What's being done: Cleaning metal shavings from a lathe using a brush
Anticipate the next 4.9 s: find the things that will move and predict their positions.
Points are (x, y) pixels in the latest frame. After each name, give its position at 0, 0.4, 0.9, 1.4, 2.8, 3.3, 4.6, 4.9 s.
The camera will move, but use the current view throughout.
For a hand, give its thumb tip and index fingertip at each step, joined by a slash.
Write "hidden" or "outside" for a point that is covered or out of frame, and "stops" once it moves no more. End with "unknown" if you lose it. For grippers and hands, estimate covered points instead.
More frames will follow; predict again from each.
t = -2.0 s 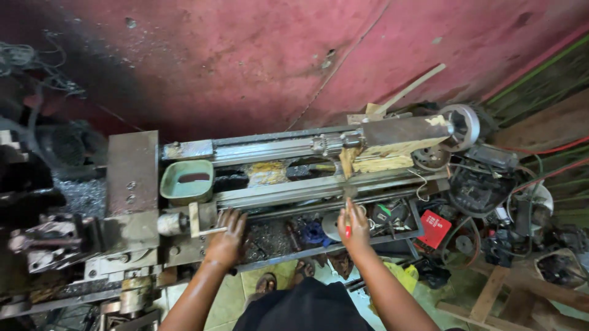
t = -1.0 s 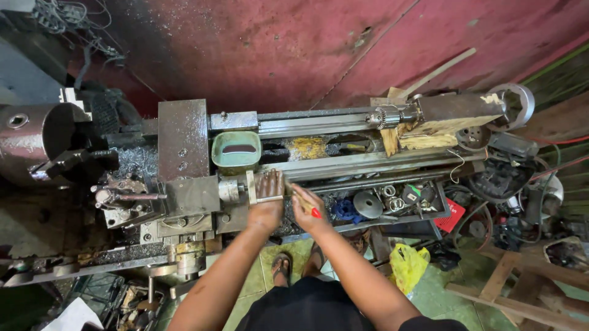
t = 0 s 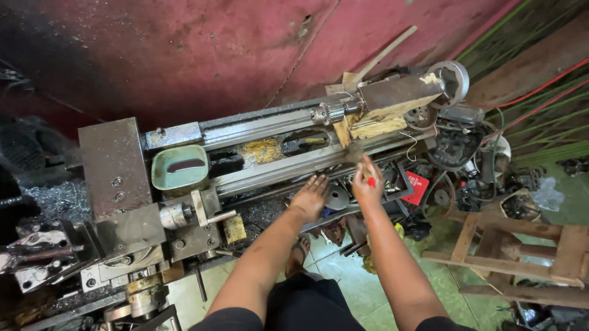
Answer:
wooden paintbrush with red handle tip: (362, 167) (325, 186) (266, 210) (341, 182) (270, 207) (342, 188) (268, 180) (260, 182)
left hand: (322, 203)/(330, 187) (287, 221)/(283, 192) (264, 220)/(237, 201) (307, 201)/(284, 175) (273, 218)/(249, 202) (302, 192)/(272, 173) (312, 220)/(311, 203) (302, 220)/(295, 201)
right hand: (360, 166)/(364, 155) (320, 185)/(321, 176) (256, 209)/(251, 198) (337, 179)/(336, 169) (261, 211)/(256, 199) (338, 187)/(337, 175) (262, 185)/(258, 183) (254, 189)/(244, 184)

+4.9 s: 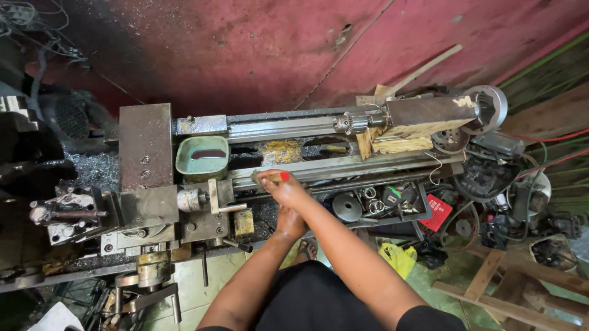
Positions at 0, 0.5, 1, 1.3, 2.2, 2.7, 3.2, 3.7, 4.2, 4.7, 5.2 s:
wooden paintbrush with red handle tip: (271, 177) (264, 176) (255, 194) (259, 198) (312, 193) (338, 191) (362, 190) (381, 187) (407, 183) (388, 182) (328, 192)
left hand: (308, 222)/(305, 202) (297, 222)/(284, 198) (285, 222)/(263, 197) (284, 220)/(255, 196) (305, 216)/(287, 184) (325, 213)/(314, 180) (343, 206)/(340, 177) (362, 198)/(362, 174) (383, 197)/(390, 169) (344, 207)/(341, 172) (301, 213)/(292, 181)
right hand: (264, 183)/(255, 176) (256, 177)/(253, 169) (245, 196)/(244, 186) (254, 203)/(249, 193) (307, 193)/(305, 186) (331, 190)/(332, 183) (355, 187)/(357, 179) (374, 185)/(377, 178) (399, 181)/(403, 173) (383, 179)/(387, 168) (323, 190)/(320, 180)

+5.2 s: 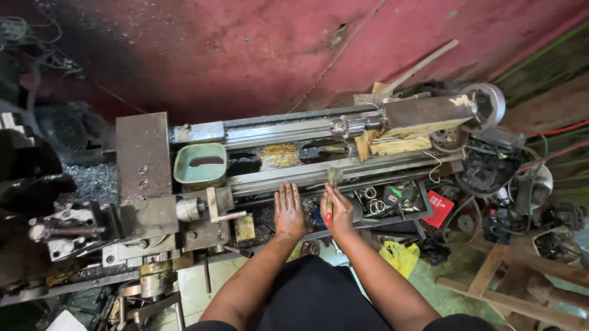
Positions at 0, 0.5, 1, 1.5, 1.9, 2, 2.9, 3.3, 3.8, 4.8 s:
wooden paintbrush with red handle tip: (331, 196) (277, 207) (257, 178) (291, 169) (328, 162) (341, 160) (300, 175) (261, 175) (219, 149) (205, 148)
left hand: (304, 217)/(294, 186) (275, 205)/(255, 189) (280, 211)/(246, 191) (311, 214)/(285, 185) (345, 211)/(328, 177) (354, 211)/(341, 178) (318, 202)/(298, 179) (290, 206)/(263, 188) (262, 207)/(250, 188) (283, 222)/(257, 187)
right hand: (326, 194)/(323, 185) (271, 206)/(266, 196) (249, 181)/(244, 175) (287, 171)/(281, 168) (326, 159)/(325, 159) (339, 153)/(341, 159) (299, 174)/(299, 171) (254, 175)/(253, 174) (214, 156)/(207, 146) (202, 156)/(208, 150)

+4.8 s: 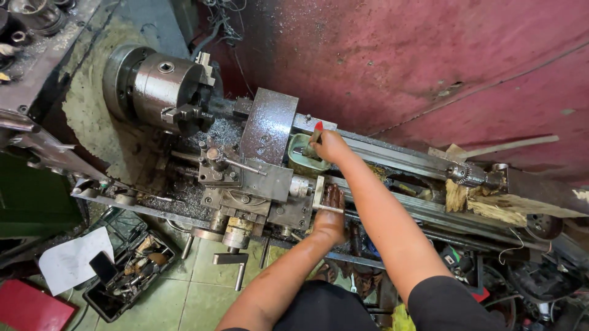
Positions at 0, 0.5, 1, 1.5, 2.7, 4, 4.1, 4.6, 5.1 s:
wooden paintbrush with red handle tip: (314, 140) (317, 134) (330, 138) (321, 147) (326, 152) (351, 186) (358, 188) (410, 200) (440, 202)
left hand: (354, 233)/(346, 192) (349, 237)/(342, 192) (353, 238)/(346, 193) (353, 240)/(346, 195) (346, 219)/(342, 194) (346, 236)/(338, 201) (349, 235)/(344, 202) (378, 235)/(381, 206) (391, 251)/(403, 229)
right hand: (309, 145)/(314, 143) (311, 138)/(312, 136) (324, 139)/(323, 136) (315, 150)/(319, 153) (320, 151)/(318, 149) (346, 185)/(349, 183) (354, 187)/(358, 184) (407, 197)/(413, 201) (435, 207)/(442, 204)

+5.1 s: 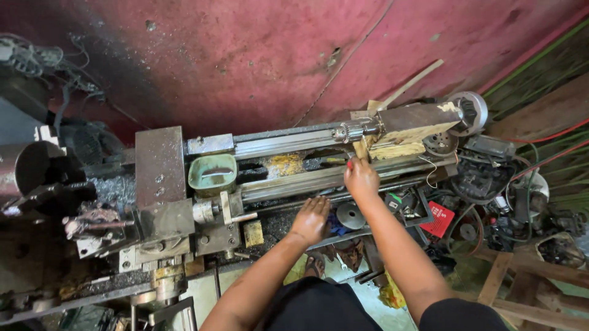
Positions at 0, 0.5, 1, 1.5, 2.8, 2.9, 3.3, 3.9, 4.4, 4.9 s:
wooden paintbrush with red handle tip: (351, 162) (282, 187) (260, 187) (323, 173) (250, 185) (256, 177) (253, 145) (262, 144) (313, 132) (329, 133)
left hand: (329, 225)/(329, 201) (277, 221)/(264, 199) (269, 224)/(264, 209) (312, 210)/(309, 190) (282, 217)/(262, 197) (282, 215)/(252, 194) (273, 180)/(256, 164) (265, 172)/(255, 156) (301, 153)/(296, 141) (322, 164)/(311, 139)
right hand: (349, 168)/(352, 163) (281, 188)/(284, 187) (258, 187)/(258, 185) (321, 173)/(323, 173) (248, 190)/(253, 190) (246, 177)/(252, 184) (248, 143)/(250, 141) (257, 141)/(259, 141) (313, 131)/(312, 132) (333, 132)/(337, 130)

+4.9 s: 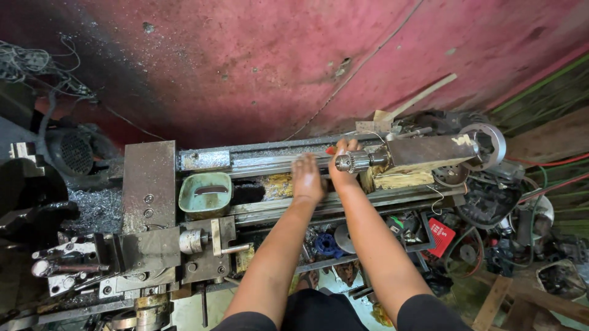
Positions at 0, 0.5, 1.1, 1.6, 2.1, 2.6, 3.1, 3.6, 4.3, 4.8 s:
wooden paintbrush with red handle tip: (332, 151) (269, 153) (250, 147) (280, 152) (327, 146) (317, 153) (267, 147) (274, 147) (336, 155) (262, 166)
left hand: (323, 182)/(312, 155) (264, 175)/(256, 163) (256, 181)/(245, 168) (273, 176)/(261, 161) (328, 187)/(317, 162) (300, 174)/(301, 171) (267, 172)/(263, 162) (271, 170)/(261, 156) (321, 185)/(319, 177) (296, 221)/(286, 198)
right hand: (336, 151)/(341, 149) (273, 155)/(276, 157) (241, 142)/(247, 144) (273, 150)/(279, 150) (322, 143)/(324, 145) (318, 157)/(315, 159) (265, 145)/(263, 150) (267, 147)/(265, 144) (333, 153)/(332, 152) (257, 169)/(254, 165)

